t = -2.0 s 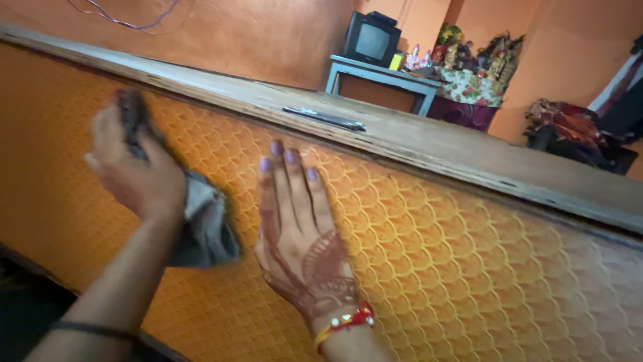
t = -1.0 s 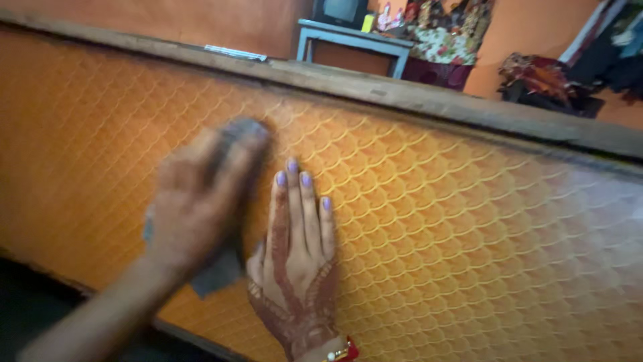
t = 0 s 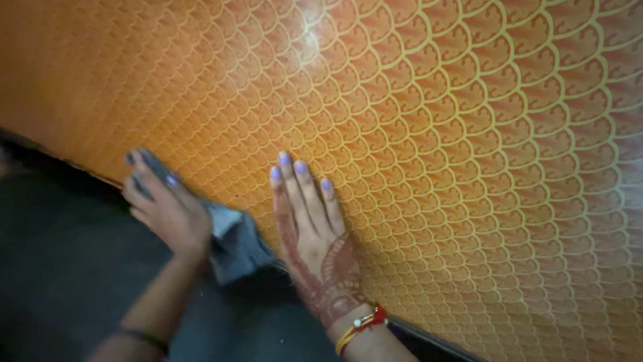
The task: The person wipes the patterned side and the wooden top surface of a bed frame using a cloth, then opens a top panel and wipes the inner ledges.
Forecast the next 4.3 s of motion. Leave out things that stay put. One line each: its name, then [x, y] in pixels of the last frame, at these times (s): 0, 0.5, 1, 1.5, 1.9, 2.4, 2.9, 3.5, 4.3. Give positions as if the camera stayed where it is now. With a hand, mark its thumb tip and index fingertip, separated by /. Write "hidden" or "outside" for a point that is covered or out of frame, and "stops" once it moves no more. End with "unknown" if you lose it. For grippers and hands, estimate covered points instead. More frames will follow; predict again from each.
grey cloth: [223, 229] [231, 236] [241, 227] [235, 255] [211, 194] [193, 142] [181, 150] [91, 10] [92, 52]
left hand: [175, 176]/[131, 151] [179, 168]/[144, 150] [272, 243]/[247, 211] [196, 198]/[160, 182] [164, 136]/[129, 112] [153, 66]/[90, 10] outside outside outside
right hand: [291, 218]/[280, 168] [285, 257]/[272, 209] [281, 280]/[265, 234] [278, 280]/[263, 239] [249, 252]/[233, 205] [131, 5]/outside [133, 15]/outside outside outside

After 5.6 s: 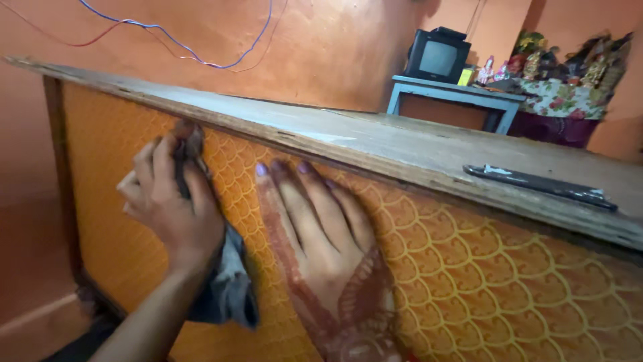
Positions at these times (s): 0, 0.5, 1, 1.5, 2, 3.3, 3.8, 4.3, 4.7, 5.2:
grey cloth: [227, 263] [270, 307] [219, 246] [223, 276] [243, 256] [200, 223] [183, 191] [161, 146] [157, 177] [152, 207]
left hand: [188, 173]/[174, 137] [268, 211]/[256, 164] [181, 161]/[171, 131] [196, 174]/[217, 158] [205, 166]/[175, 127] [163, 150]/[138, 118] [130, 121]/[110, 99] [177, 150]/[157, 118] [110, 105]/[99, 93] [98, 169]/[86, 153]
right hand: [291, 234]/[273, 168] [290, 224]/[273, 165] [295, 232]/[280, 178] [231, 254]/[211, 203] [244, 242]/[253, 152] [251, 224]/[241, 152] [192, 129]/[184, 68] [176, 126]/[170, 83] [137, 105]/[130, 69] [108, 112]/[107, 74]

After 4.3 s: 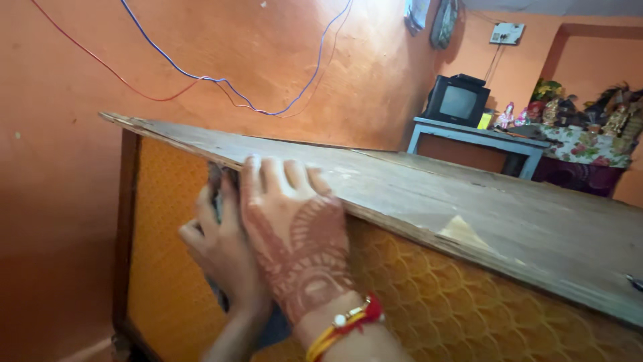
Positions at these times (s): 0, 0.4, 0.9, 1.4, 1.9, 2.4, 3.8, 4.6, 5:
grey cloth: [223, 206] [208, 233] [194, 261] [182, 230] [159, 220] [152, 212] [136, 217] [136, 280] [161, 237]
left hand: [237, 211]/[222, 179] [174, 162]/[165, 150] [147, 220]/[137, 204] [112, 165]/[89, 157] [109, 175]/[96, 171] [104, 171]/[93, 158] [99, 159]/[91, 146] [106, 212]/[100, 201] [130, 156]/[126, 148]
right hand: [261, 199]/[260, 158] [229, 179]/[229, 147] [197, 183]/[202, 148] [158, 202]/[161, 137] [164, 194]/[147, 150] [168, 192]/[150, 151] [171, 252]/[168, 202] [173, 248]/[157, 196] [180, 258]/[157, 192]

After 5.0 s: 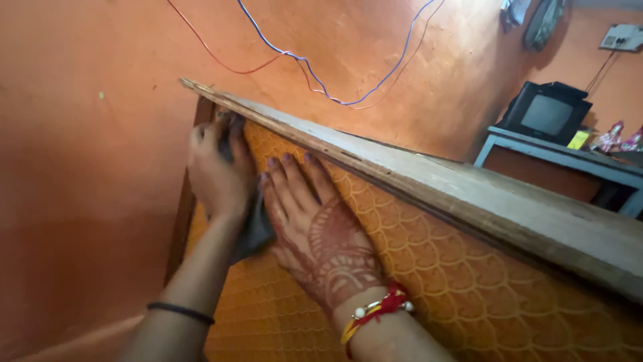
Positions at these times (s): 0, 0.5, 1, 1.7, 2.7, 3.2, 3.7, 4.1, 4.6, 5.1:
grey cloth: [253, 219] [235, 213] [222, 240] [201, 266] [246, 235] [169, 280] [199, 326] [279, 289] [249, 324] [339, 319]
left hand: [234, 130]/[230, 121] [207, 145]/[200, 126] [190, 191]/[181, 183] [185, 208]/[181, 213] [219, 167]/[210, 149] [164, 221]/[173, 233] [175, 264]/[164, 269] [243, 197]/[238, 174] [214, 263]/[200, 249] [315, 206]/[310, 172]
right hand: [279, 248]/[265, 173] [280, 250]/[268, 175] [281, 248]/[276, 178] [286, 246]/[279, 185] [267, 220]/[252, 166] [256, 209]/[252, 172] [256, 207]/[254, 170] [285, 236]/[266, 194] [289, 237]/[266, 185] [355, 248]/[349, 178]

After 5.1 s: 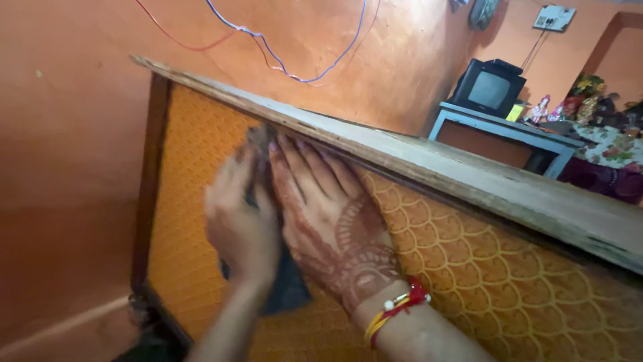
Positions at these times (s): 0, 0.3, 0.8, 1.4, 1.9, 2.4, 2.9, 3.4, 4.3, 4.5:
grey cloth: [283, 271] [232, 204] [285, 281] [282, 267] [307, 277] [330, 319] [317, 313] outside [338, 332] [309, 323]
left hand: [258, 177]/[252, 147] [194, 128]/[188, 123] [276, 205]/[268, 174] [267, 178]/[254, 144] [279, 178]/[273, 151] [323, 201]/[299, 162] [290, 218]/[270, 187] [409, 293]/[427, 238] [317, 227]/[301, 197] [268, 263]/[248, 241]
right hand: [291, 208]/[281, 149] [286, 229]/[276, 155] [298, 229]/[279, 174] [315, 235]/[301, 177] [392, 279]/[400, 214] [398, 293]/[391, 224] outside/[478, 341] outside/[516, 295] [397, 356]/[404, 287] [398, 361]/[398, 286]

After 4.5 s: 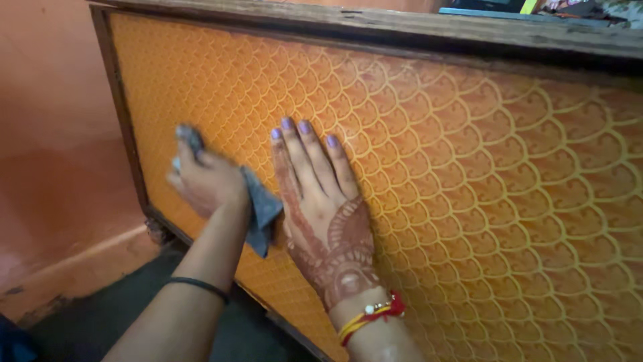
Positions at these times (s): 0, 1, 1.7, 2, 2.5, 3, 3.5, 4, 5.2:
grey cloth: [256, 201] [280, 271] [277, 312] [237, 158] [259, 246] [243, 175] [248, 250] [199, 204] [181, 122]
left hand: [204, 153]/[181, 136] [245, 217]/[220, 200] [239, 259]/[214, 242] [249, 159]/[215, 141] [220, 201]/[190, 199] [202, 121]/[178, 102] [201, 155]/[174, 148] [160, 160]/[130, 150] [133, 63]/[75, 31]
right hand: [295, 198]/[282, 133] [302, 210]/[299, 156] [295, 222]/[289, 168] [296, 226]/[280, 179] [294, 237]/[280, 186] [284, 224]/[271, 178] [215, 180]/[187, 144] [210, 140]/[202, 112] [178, 96]/[157, 57]

